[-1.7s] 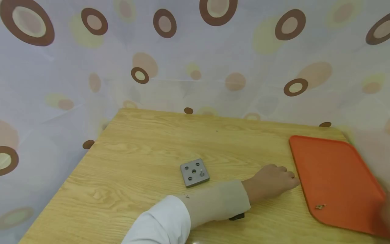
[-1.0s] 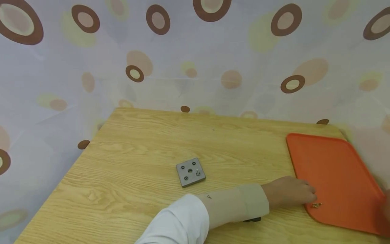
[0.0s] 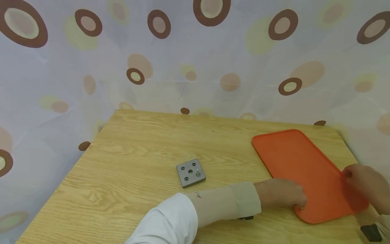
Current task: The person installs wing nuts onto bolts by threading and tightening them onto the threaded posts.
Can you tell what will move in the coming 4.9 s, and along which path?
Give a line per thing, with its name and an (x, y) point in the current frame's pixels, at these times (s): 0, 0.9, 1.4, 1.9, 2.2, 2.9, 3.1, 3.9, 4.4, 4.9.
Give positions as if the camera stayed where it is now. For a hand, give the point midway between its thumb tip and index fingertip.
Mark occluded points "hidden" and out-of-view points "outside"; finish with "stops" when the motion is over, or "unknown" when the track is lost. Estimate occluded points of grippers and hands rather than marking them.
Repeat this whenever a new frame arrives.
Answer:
orange plastic tray: (306, 174) (275, 164) (257, 158) (244, 151) (240, 150) (230, 144) (228, 143) (221, 139) stops
left hand: (295, 204) (293, 205) (283, 195) (272, 184) (269, 181) (264, 173) (263, 172) (260, 164) (259, 166) (250, 162)
right hand: (345, 174) (303, 153) (284, 144) (269, 136) (265, 133) (255, 126) (252, 125) (244, 124) (245, 130) (260, 147)

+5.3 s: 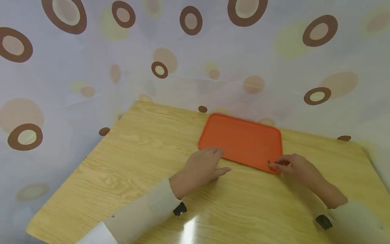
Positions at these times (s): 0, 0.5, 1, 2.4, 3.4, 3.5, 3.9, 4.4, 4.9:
brass wing nut: (270, 165) (269, 164) (269, 165) (238, 169) (216, 170) (216, 170) (214, 169) stops
left hand: (228, 162) (207, 168) stops
right hand: (274, 164) (272, 166) (273, 166) (245, 168) (223, 169) (223, 168) stops

